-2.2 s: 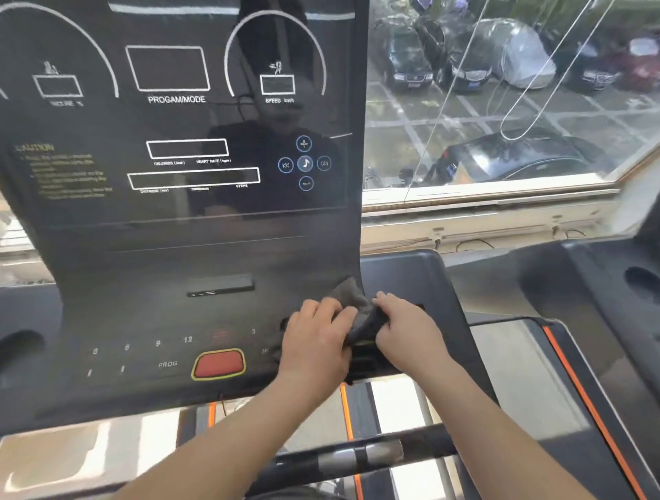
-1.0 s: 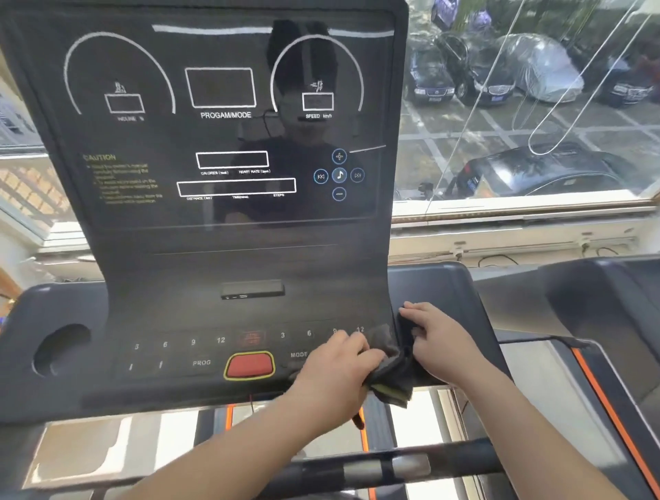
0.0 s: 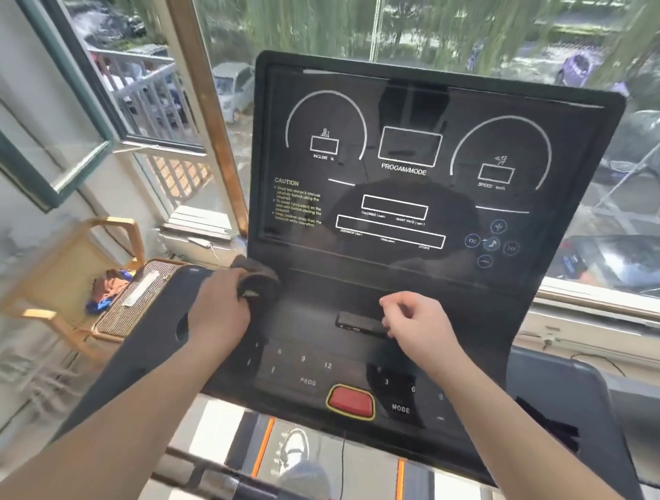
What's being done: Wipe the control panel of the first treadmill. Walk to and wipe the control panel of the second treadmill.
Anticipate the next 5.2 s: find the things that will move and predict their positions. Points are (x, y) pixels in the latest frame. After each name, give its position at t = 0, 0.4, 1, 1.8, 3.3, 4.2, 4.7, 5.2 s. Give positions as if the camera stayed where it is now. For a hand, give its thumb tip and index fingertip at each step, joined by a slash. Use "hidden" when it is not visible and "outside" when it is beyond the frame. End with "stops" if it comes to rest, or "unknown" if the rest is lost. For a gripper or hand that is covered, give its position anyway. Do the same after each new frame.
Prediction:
dark grey cleaning cloth: (256, 285) (366, 271) (459, 288) (547, 101) (456, 492) outside hidden hidden
left hand: (239, 295)/(248, 274) (354, 297)/(363, 274) (426, 314)/(450, 293) (497, 133)/(528, 101) (454, 467)/(472, 469) outside unknown
right hand: (388, 301)/(379, 307) (491, 293)/(521, 265) (565, 236)/(531, 241) (588, 178)/(550, 188) (540, 437)/(523, 422) outside unknown

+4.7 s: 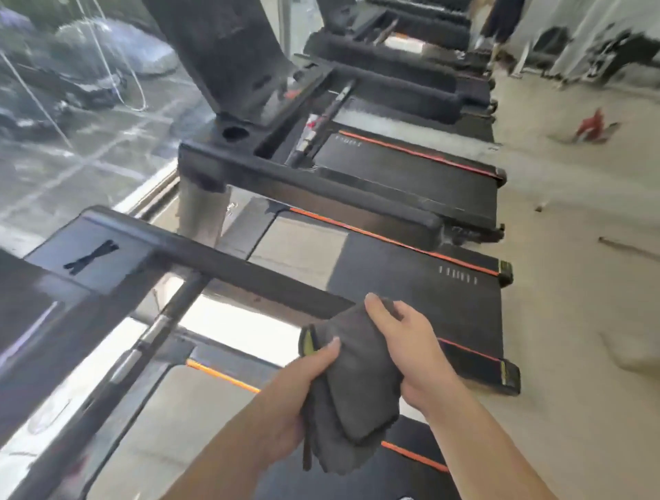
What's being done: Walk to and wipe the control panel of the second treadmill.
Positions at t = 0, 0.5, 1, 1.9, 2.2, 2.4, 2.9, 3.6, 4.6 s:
dark grey cleaning cloth: (351, 383) (556, 339) (513, 213) (446, 113) (397, 99) (364, 83) (278, 38) outside outside
left hand: (342, 344)/(367, 356) (552, 303)/(555, 309) (505, 185)/(507, 191) (434, 98)/(433, 105) (384, 85)/(385, 90) (351, 67)/(353, 72) (263, 13)/(262, 27) outside (195, 20)/outside
right hand: (366, 297)/(364, 319) (575, 298)/(554, 313) (521, 178)/(510, 196) (437, 93)/(435, 101) (385, 74)/(389, 87) (350, 66)/(361, 72) (265, 17)/(272, 29) outside outside

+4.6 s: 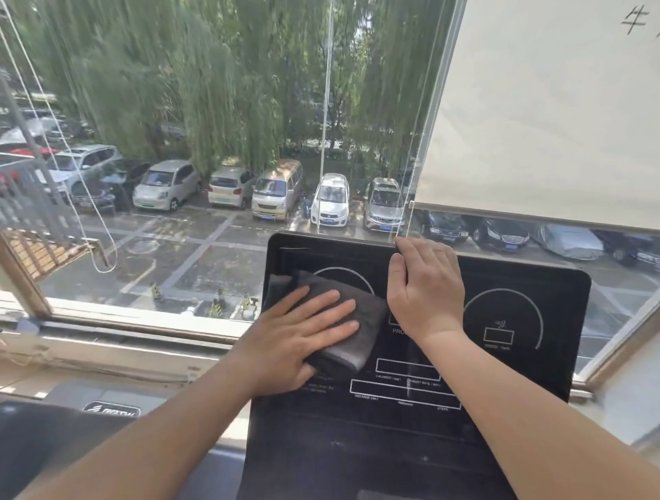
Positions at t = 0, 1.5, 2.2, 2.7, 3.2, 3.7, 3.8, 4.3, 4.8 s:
dark grey cleaning cloth: (330, 320) (376, 335) (314, 278) (299, 278) (336, 326) (383, 344) (386, 290) (450, 275) (486, 304)
left hand: (317, 354)/(350, 316) (351, 363)/(396, 336) (314, 320)/(332, 270) (303, 318)/(320, 270) (317, 355)/(354, 319) (351, 377)/(398, 340) (386, 333)/(404, 278) (459, 313)/(469, 259) (467, 337)/(510, 297)
right hand: (402, 255)/(400, 243) (436, 265)/(436, 250) (430, 267)/(435, 247) (428, 267)/(437, 248) (429, 270)/(436, 247) (501, 281)/(499, 255) (526, 281)/(530, 259) (563, 275)/(537, 258) (574, 280)/(541, 259)

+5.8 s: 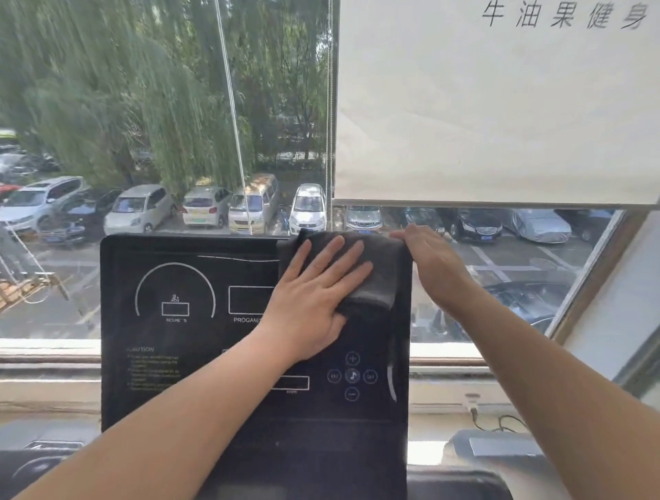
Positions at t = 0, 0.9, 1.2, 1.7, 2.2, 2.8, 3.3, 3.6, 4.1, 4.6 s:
dark grey cleaning cloth: (343, 270) (364, 322) (377, 345) (350, 318) (347, 314) (346, 343) (360, 435) (284, 417) (339, 445) (227, 443)
left hand: (339, 309)/(365, 258) (338, 347)/(387, 324) (382, 387)/(405, 341) (357, 358)/(373, 308) (343, 350)/(368, 310) (326, 380)/(357, 345) (340, 469)/(376, 450) (258, 453)/(284, 418) (333, 494)/(348, 448) (217, 466)/(232, 431)
right hand: (408, 221)/(385, 237) (406, 243)/(390, 237) (406, 244)/(390, 236) (406, 254)/(390, 236) (402, 256)/(390, 235) (401, 257)/(393, 234) (407, 276)/(408, 249) (411, 374)/(386, 374) (408, 372)/(400, 368) (407, 374)/(398, 371)

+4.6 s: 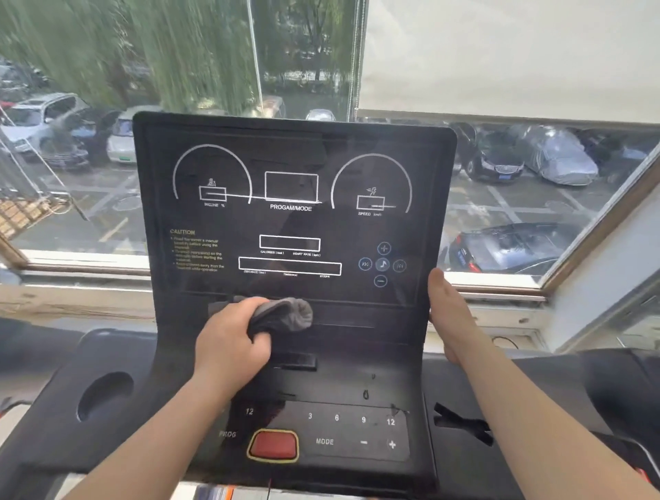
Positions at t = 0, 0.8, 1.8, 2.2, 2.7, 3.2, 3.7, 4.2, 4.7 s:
dark grey cleaning cloth: (268, 314) (328, 318) (394, 316) (348, 312) (378, 334) (278, 319) (217, 316) (161, 300) (229, 268)
left hand: (261, 331)/(272, 306) (304, 340)/(325, 307) (383, 352)/(413, 320) (330, 338)/(350, 310) (365, 351)/(390, 334) (262, 341)/(281, 311) (209, 337)/(229, 309) (136, 316)/(153, 288) (221, 308)/(243, 268)
right hand: (435, 267)/(422, 270) (434, 266)/(419, 269) (428, 272)/(412, 283) (435, 259)/(416, 271) (437, 268)/(426, 272) (344, 296)/(344, 289) (283, 315)/(272, 313) (251, 306)/(242, 308) (278, 292)/(267, 292)

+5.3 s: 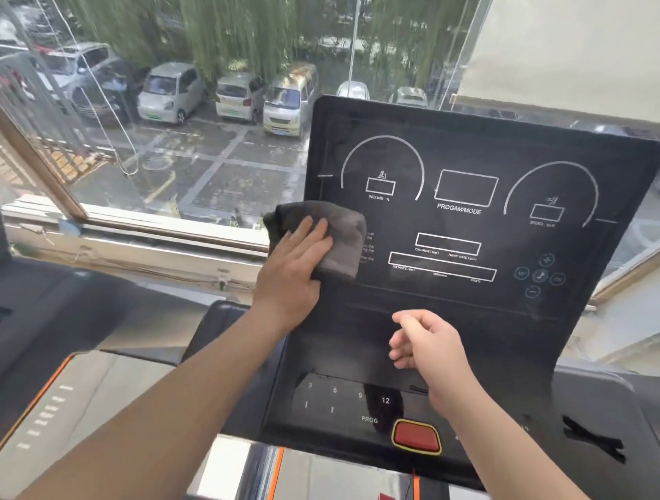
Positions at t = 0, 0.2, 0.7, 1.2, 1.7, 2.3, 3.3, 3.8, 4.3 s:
dark grey cleaning cloth: (320, 239) (308, 356) (326, 371) (328, 398) (309, 348) (307, 376) (305, 384) (427, 403) (334, 401)
left hand: (305, 277)/(325, 241) (304, 389)/(325, 349) (334, 399)/(345, 355) (271, 372)/(278, 363) (263, 380)/(267, 378) (261, 374)/(268, 364) (261, 381)/(266, 375) (298, 366)/(304, 358) (290, 363)/(300, 358)
right hand: (404, 321)/(391, 322) (404, 344)/(390, 345) (402, 378)/(390, 381) (306, 434)/(323, 388) (277, 388)/(305, 339) (295, 437)/(298, 359) (326, 407)/(300, 372) (455, 433)/(430, 392) (362, 436)/(338, 399)

